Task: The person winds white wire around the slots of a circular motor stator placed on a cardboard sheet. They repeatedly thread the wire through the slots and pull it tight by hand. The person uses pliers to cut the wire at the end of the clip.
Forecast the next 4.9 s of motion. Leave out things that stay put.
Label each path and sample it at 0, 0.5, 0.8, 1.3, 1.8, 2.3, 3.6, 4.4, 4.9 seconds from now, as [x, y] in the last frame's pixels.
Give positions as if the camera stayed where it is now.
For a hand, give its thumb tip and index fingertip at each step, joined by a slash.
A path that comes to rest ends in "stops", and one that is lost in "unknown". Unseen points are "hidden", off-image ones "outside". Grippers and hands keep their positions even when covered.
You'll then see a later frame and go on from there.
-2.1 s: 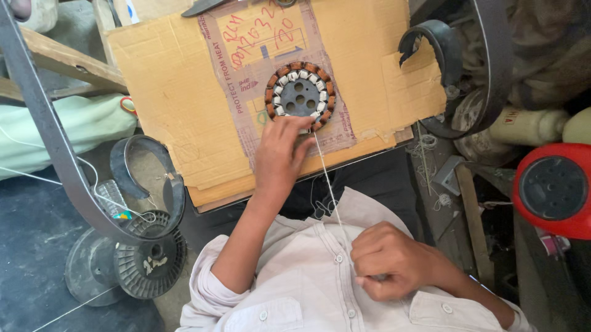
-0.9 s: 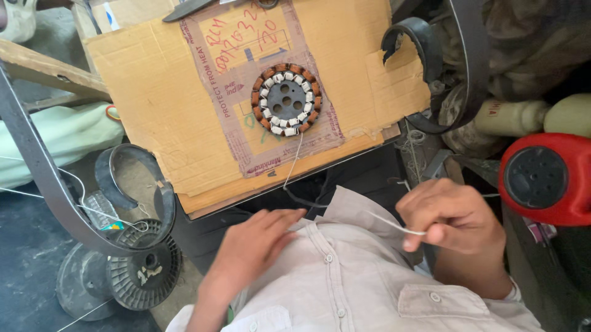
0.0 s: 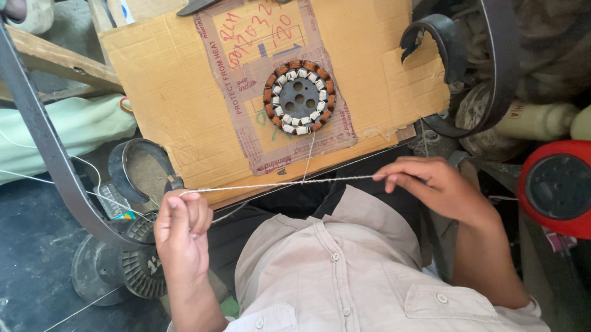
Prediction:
white winding thread: [286, 184] [257, 182] [252, 187] [296, 158] [313, 156] [316, 150] [319, 151] [323, 152] [316, 152]
left hand: [173, 201]/[197, 199] [129, 250]/[158, 247] [107, 273]/[140, 266] [229, 210]/[190, 172] [303, 129]/[300, 132] [314, 122]/[305, 124] [317, 106]/[312, 109] [322, 159]/[322, 159] [321, 176]/[318, 152]
right hand: [392, 181]/[378, 178] [357, 129]/[365, 122] [353, 123]/[362, 120] [352, 118]/[359, 115] [318, 125]/[324, 116] [322, 116]/[320, 107] [333, 131]/[345, 119] [340, 199]/[348, 198] [317, 141]/[322, 136]

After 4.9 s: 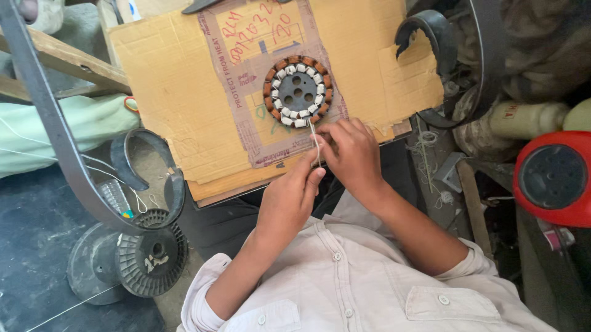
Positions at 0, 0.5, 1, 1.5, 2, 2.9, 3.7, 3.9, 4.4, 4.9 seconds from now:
white winding thread: [317, 148] [321, 156] [321, 151] [324, 148] [315, 151] [326, 176] [332, 173] [331, 172] [332, 177] [333, 182]
left hand: [321, 171]/[318, 148] [323, 178]/[325, 155] [322, 183]/[319, 155] [330, 184]/[327, 157] [314, 155]/[320, 142] [306, 138]/[303, 121] [311, 126]/[303, 116] [311, 124]/[307, 118] [309, 128]/[306, 125] [312, 130]/[307, 125]
right hand: [317, 138]/[323, 132] [336, 214]/[339, 208] [330, 164]/[335, 162] [322, 148]/[327, 138] [342, 189]/[350, 175] [355, 275]/[369, 268] [377, 279]/[396, 273] [376, 280]/[389, 275] [373, 282]/[389, 278] [367, 285]/[379, 283]

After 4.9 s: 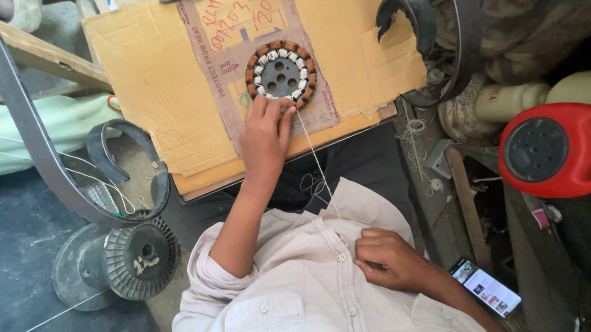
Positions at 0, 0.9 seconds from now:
right hand: [357, 267]/[369, 263] [344, 231]/[354, 237]

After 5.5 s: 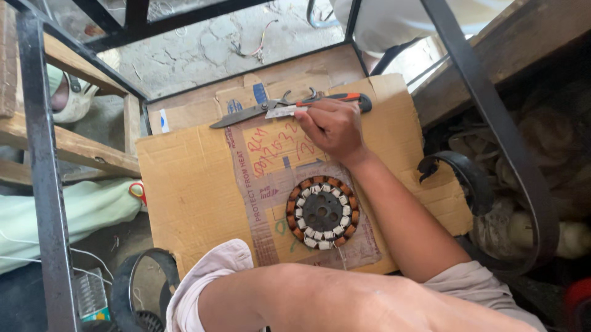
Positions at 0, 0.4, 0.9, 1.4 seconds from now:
small silver cutter blade: [284, 112] [298, 104] stops
right hand: [297, 112]/[311, 123] [311, 104]/[323, 118] [311, 103]/[321, 115] [307, 102]/[315, 111]

